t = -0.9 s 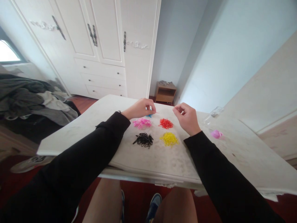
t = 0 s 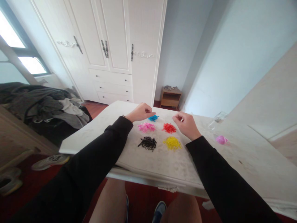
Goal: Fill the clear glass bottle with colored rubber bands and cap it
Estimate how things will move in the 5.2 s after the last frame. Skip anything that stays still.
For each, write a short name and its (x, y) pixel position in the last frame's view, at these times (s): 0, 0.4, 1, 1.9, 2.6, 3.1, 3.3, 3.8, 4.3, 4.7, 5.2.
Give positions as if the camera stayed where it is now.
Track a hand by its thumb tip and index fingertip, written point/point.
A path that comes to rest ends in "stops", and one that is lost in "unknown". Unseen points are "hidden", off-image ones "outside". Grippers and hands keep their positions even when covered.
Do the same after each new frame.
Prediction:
left hand: (157, 114)/(146, 116) (128, 94)/(129, 97) (113, 139)/(111, 141) (112, 128)/(109, 130) (109, 131)/(109, 133) (105, 129)/(104, 131) (106, 129)/(105, 132) (113, 135)/(112, 133) (115, 135)/(116, 133) (120, 129)/(117, 131) (118, 126)/(116, 128)
right hand: (173, 117)/(176, 122) (175, 120)/(171, 113) (172, 122)/(170, 121) (172, 123)/(169, 123) (171, 124)/(169, 125) stops

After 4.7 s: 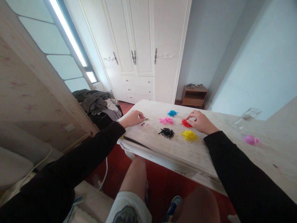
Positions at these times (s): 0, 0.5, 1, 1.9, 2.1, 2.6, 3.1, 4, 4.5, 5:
black rubber band: hidden hidden hidden (140, 126) (144, 123) (184, 114) stops
left hand: (144, 120)/(143, 121) (144, 117)/(142, 119) (143, 125)/(142, 124) (140, 127)/(139, 127) (144, 123)/(143, 124) (182, 115)/(182, 116) (182, 115)/(181, 117) (179, 113)/(183, 117) (180, 115)/(183, 118) (183, 117)/(183, 118)
right hand: (187, 120)/(186, 121) (187, 120)/(186, 121) (187, 121)/(186, 122) (187, 121)/(185, 123) (187, 121)/(185, 122) (186, 116)/(185, 117) (184, 116)/(183, 118) (188, 113)/(188, 117) stops

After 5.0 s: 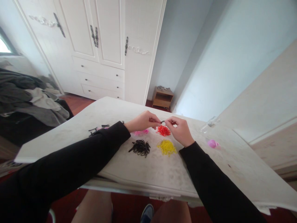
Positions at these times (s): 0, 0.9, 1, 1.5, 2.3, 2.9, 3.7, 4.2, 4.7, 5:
black rubber band: (163, 121) (166, 118) (164, 118) (148, 141) hidden hidden hidden hidden hidden hidden
yellow rubber band: hidden hidden hidden hidden (161, 121) (163, 120) (173, 116) (170, 118) hidden hidden
left hand: (161, 126)/(161, 126) (157, 121)/(157, 123) (158, 120)/(157, 123) (159, 117)/(160, 116) (163, 125)/(162, 121) (162, 123)/(163, 120) (161, 119)/(157, 120) (162, 119)/(157, 119) (161, 123)/(159, 122) (162, 128)/(160, 123)
right hand: (166, 121)/(166, 126) (177, 114)/(175, 119) (172, 116)/(171, 121) (149, 140)/(149, 143) (163, 122)/(162, 124) (166, 120)/(166, 122) (182, 112)/(182, 114) (170, 118)/(173, 120) (174, 143)/(175, 143) (168, 136)/(169, 135)

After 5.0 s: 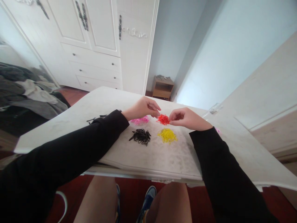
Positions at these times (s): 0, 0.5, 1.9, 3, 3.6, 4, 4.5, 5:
pink rubber band: hidden (163, 113) (164, 105) (170, 102) hidden hidden hidden hidden
left hand: (162, 116)/(160, 112) (163, 119)/(161, 114) (161, 110)/(158, 109) (160, 110)/(156, 110) (146, 112)/(145, 113) (141, 110)/(137, 113) (144, 98)/(134, 106) (111, 90)/(110, 93)
right hand: (168, 124)/(169, 124) (164, 114)/(164, 115) (170, 104)/(172, 106) (184, 99)/(183, 101) (173, 105)/(174, 108) (170, 107)/(171, 110) (171, 109)/(171, 111) (170, 111)/(170, 114)

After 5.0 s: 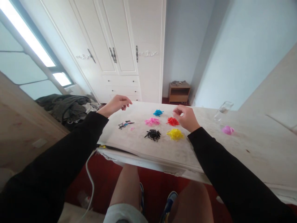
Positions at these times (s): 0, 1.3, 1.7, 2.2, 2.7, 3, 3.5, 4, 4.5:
blue rubber band: hidden hidden hidden (127, 126) (133, 128) (133, 126) (133, 118) (169, 114) (170, 113)
left hand: (131, 103)/(131, 105) (128, 124)/(125, 122) (128, 127)/(125, 123) (129, 127)/(128, 125) (133, 130)/(134, 128) (131, 128)/(134, 126) (135, 120)/(132, 118) (171, 116)/(168, 115) (170, 115)/(168, 114)
right hand: (175, 113)/(175, 115) (174, 115)/(174, 117) (174, 115)/(174, 117) (174, 116)/(174, 118) (173, 116)/(174, 118) (173, 117)/(173, 118) (172, 118)/(173, 119) (168, 117)/(169, 116) (172, 113)/(171, 114)

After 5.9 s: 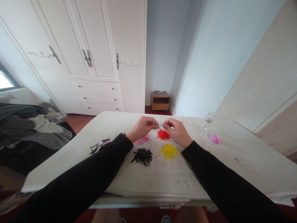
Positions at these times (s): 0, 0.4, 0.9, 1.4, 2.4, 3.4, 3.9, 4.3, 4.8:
blue rubber band: (161, 126) (160, 122) (146, 122) hidden hidden hidden hidden hidden hidden
pink rubber band: hidden hidden hidden hidden (159, 127) (160, 128) (160, 125) (160, 123) (139, 134)
left hand: (159, 127)/(158, 128) (155, 123)/(153, 123) (144, 123)/(145, 123) (143, 120)/(145, 119) (157, 132)/(157, 129) (160, 129)/(158, 129) (158, 124)/(154, 125) (156, 124)/(153, 125) (140, 134)/(140, 135)

